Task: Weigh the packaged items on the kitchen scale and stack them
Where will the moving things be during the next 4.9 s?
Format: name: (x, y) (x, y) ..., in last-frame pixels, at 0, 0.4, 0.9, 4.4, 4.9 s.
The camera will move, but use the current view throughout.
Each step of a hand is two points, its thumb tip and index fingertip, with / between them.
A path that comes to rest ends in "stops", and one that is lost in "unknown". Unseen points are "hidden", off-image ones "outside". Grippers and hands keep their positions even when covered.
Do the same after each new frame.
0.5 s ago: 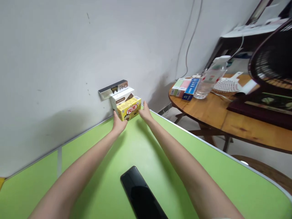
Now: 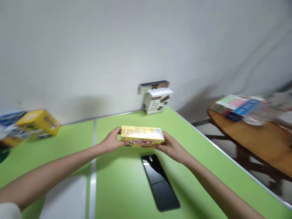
yellow snack box: (142, 137) (56, 205) (44, 218) hidden hidden
left hand: (128, 144)/(128, 129) outside/(42, 190) unknown
right hand: (155, 144)/(151, 132) (68, 217)/(72, 189) outside/(57, 189) outside (166, 97)/(166, 89)

